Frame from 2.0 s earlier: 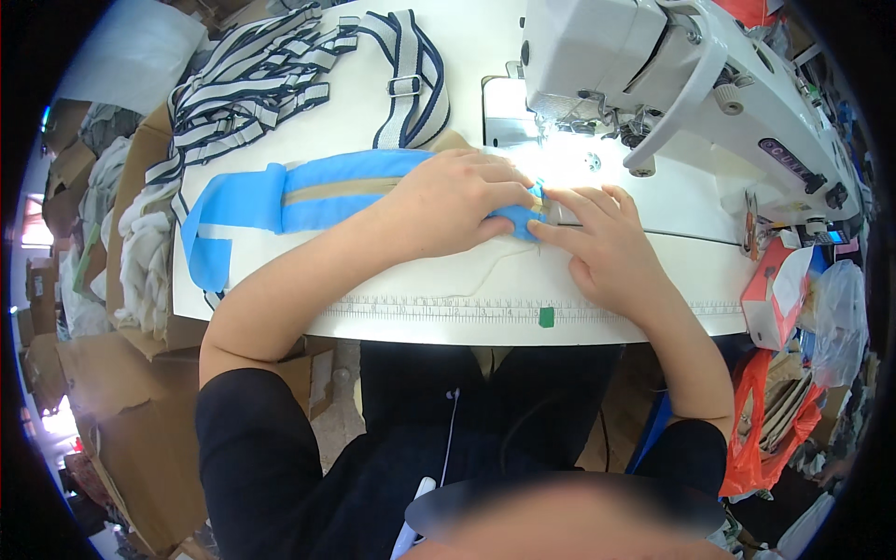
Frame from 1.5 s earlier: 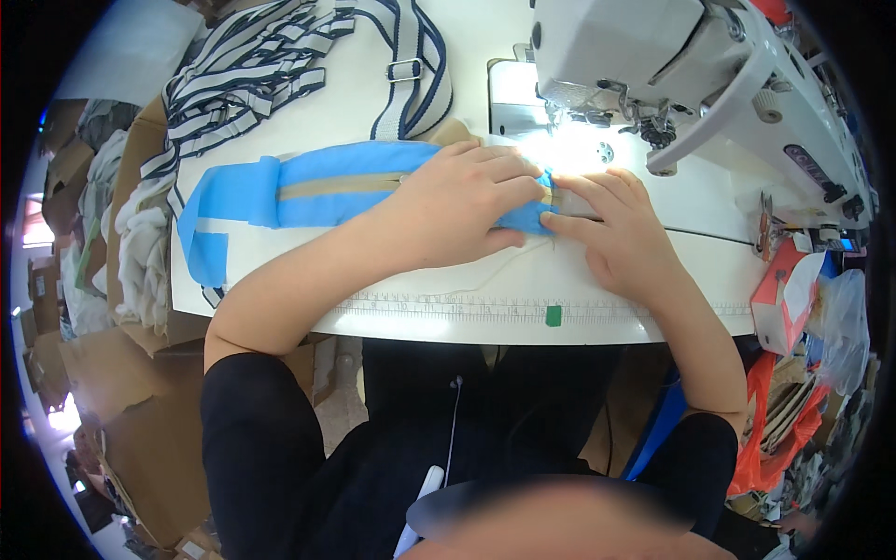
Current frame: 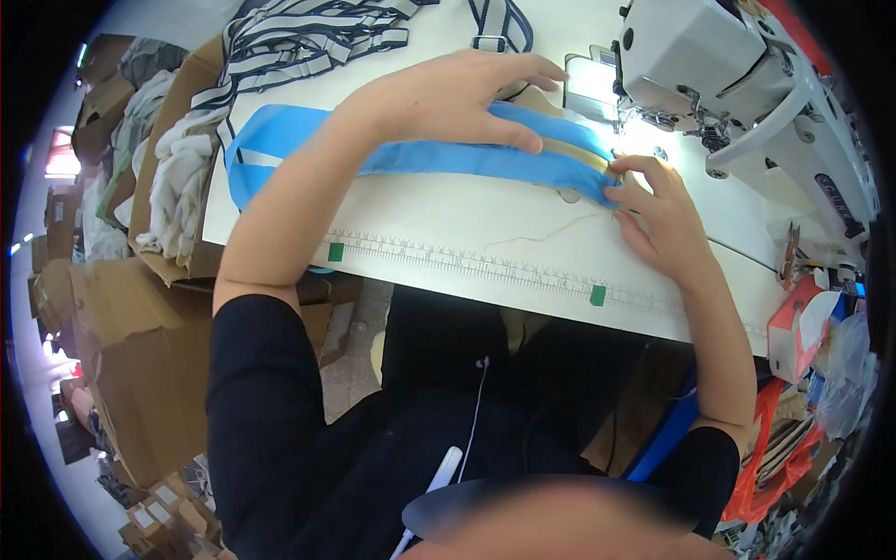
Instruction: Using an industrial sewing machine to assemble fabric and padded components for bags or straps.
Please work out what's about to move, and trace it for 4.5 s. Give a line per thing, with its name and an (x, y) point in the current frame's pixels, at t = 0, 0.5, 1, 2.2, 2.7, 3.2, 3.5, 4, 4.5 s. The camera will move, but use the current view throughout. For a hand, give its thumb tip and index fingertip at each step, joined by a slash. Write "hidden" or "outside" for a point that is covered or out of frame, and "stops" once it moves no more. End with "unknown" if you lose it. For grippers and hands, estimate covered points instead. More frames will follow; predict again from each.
blue-lined beige zipper bag piece with striped strap and white padding: (441, 157) (436, 157) (432, 142) (384, 185) (399, 165) (430, 124) (454, 130) (453, 133) (454, 138)
left hand: (533, 149)/(554, 77) (527, 140)/(517, 82) (248, 134)/(221, 119) unknown

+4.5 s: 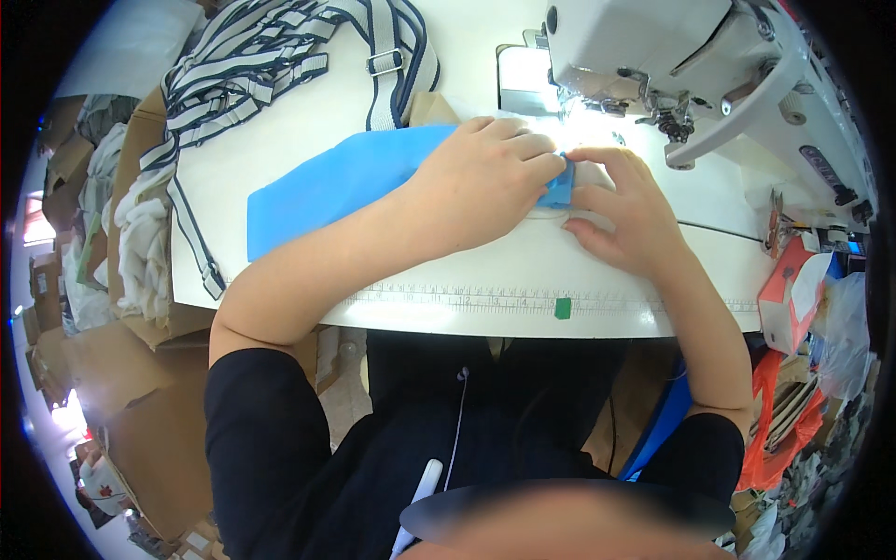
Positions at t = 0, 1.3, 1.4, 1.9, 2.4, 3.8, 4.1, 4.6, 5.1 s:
blue-lined beige zipper bag piece with striped strap and white padding: (385, 165) (386, 166) (388, 165) (393, 150) (399, 131) stops
left hand: (537, 188)/(552, 167) (533, 201)/(557, 168) (532, 201)/(557, 168) (535, 189)/(558, 163) (539, 173)/(555, 146) (541, 186)/(552, 161) (542, 177)/(548, 162) (547, 160)/(551, 154) (544, 155)/(544, 148)
right hand: (576, 225)/(576, 203) (575, 231)/(573, 207) (575, 232)/(573, 206) (576, 227)/(574, 196) (574, 217)/(575, 181) (608, 195)/(584, 175) (611, 194)/(580, 178) (614, 197)/(579, 178) (617, 199)/(576, 171)

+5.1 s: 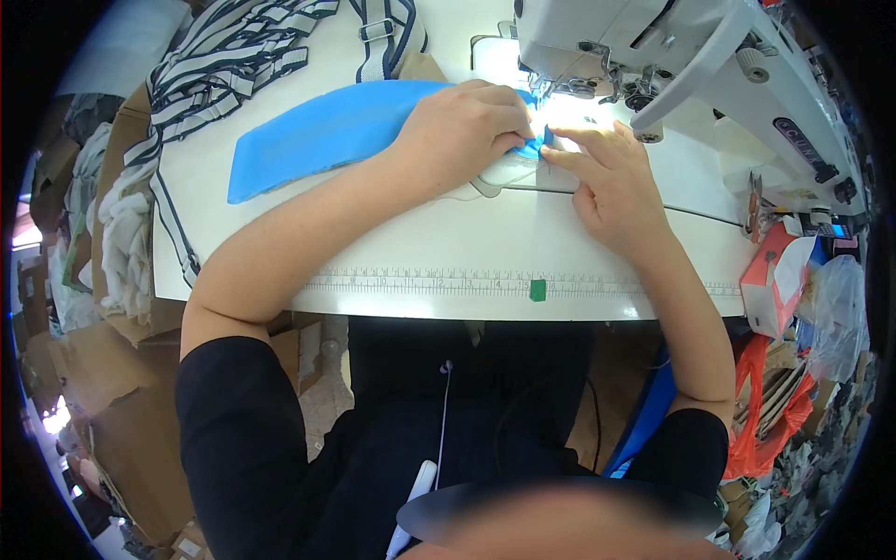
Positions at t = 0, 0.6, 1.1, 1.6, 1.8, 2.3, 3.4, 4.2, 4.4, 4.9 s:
blue-lined beige zipper bag piece with striped strap and white padding: (375, 119) (377, 123) (381, 107) (377, 86) (373, 83) (377, 78) (323, 213) (102, 247) (107, 294) (104, 376)
left hand: (519, 140)/(518, 133) (518, 141)/(522, 135) (520, 121)/(524, 114) (520, 97)/(521, 90) (518, 90)/(516, 82) (513, 90)/(506, 76) (281, 142)/(273, 111) unknown
right hand: (594, 183)/(551, 155) (589, 183)/(552, 156) (589, 165)/(555, 142) (590, 150)/(556, 127) (589, 144)/(554, 122) (589, 139)/(562, 127) (539, 192)/(506, 181) (324, 432)/(277, 403) (221, 372)/(136, 181) (168, 539)/(99, 226)

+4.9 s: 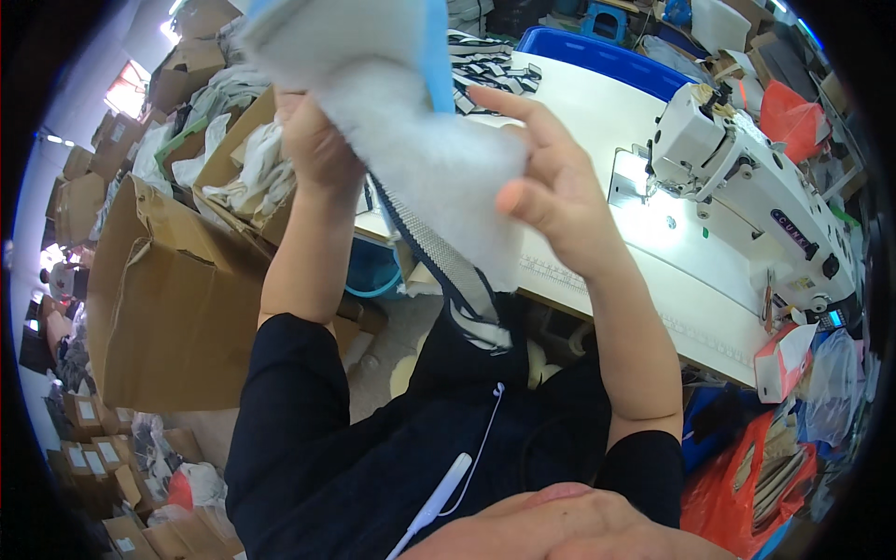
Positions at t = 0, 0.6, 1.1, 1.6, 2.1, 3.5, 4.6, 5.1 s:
blue-lined beige zipper bag piece with striped strap and white padding: (406, 147) (459, 197) (491, 203) (531, 246) (510, 250) (591, 277) (581, 282) (586, 282)
left hand: (334, 79)/(341, 28) (447, 150)/(425, 124) (488, 168)/(456, 141) (507, 205)/(491, 114) (528, 182)/(539, 161) (599, 222)/(593, 225) (608, 245)/(623, 238) (607, 248)/(625, 240)
right hand: (505, 198)/(474, 94) (489, 229)/(510, 179) (497, 262)/(521, 168) (710, 214)/(601, 139) (551, 358)/(514, 255) (728, 318)/(732, 292) (640, 274)/(640, 260) (641, 279)/(645, 259)

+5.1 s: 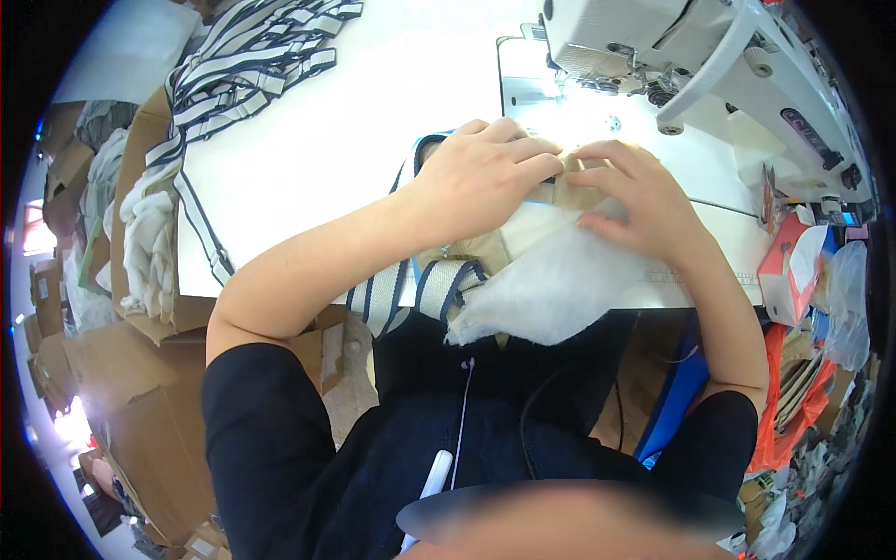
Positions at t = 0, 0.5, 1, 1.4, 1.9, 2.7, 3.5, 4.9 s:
blue-lined beige zipper bag piece with striped strap and white padding: (511, 245) (509, 226) (510, 222) (509, 218) (507, 209) (502, 195) (489, 173) (496, 234)
left hand: (526, 184)/(549, 166) (545, 156)/(558, 142) (546, 147)/(554, 137) (542, 147)/(549, 134) (545, 135)/(547, 125) (543, 118)/(542, 107) (538, 88)/(524, 78) (542, 154)/(553, 139)
right hand: (587, 216)/(586, 189) (597, 183)/(600, 166) (597, 169)/(605, 156) (594, 169)/(599, 157) (594, 155)/(590, 153) (594, 143)/(586, 136) (601, 122)/(581, 103) (587, 183)/(593, 163)

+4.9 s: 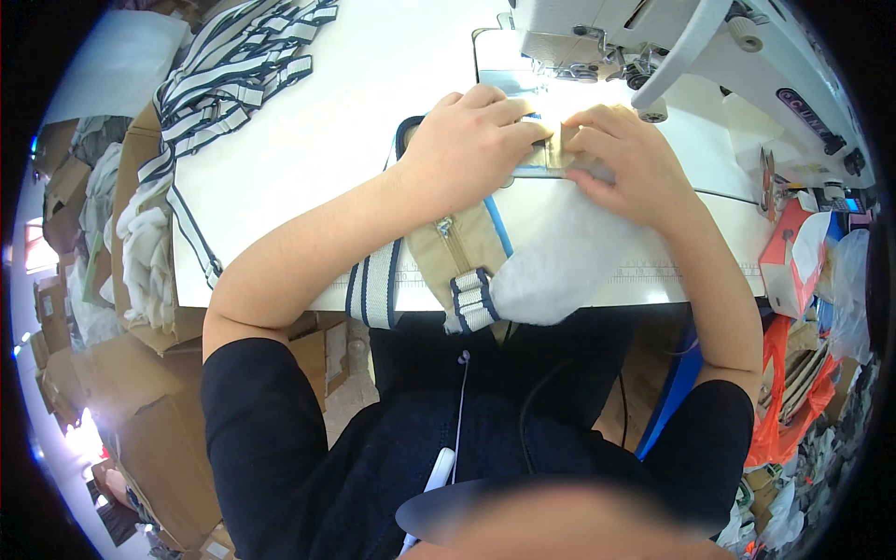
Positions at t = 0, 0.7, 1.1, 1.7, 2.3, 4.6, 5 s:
blue-lined beige zipper bag piece with striped strap and white padding: (483, 231) (487, 221) (491, 223) (489, 222) (482, 208) (478, 186) (483, 183)
left hand: (526, 147)/(537, 131) (525, 137)/(529, 124) (529, 136)/(534, 124) (527, 139)/(533, 127) (524, 122)/(524, 114) (522, 87)/(522, 80) (521, 77)/(508, 74)
right hand: (575, 175)/(581, 154) (577, 157)/(588, 144) (585, 163)/(586, 147) (581, 161)/(576, 149) (585, 152)/(572, 141) (590, 128)/(568, 109) (594, 114)/(570, 89)

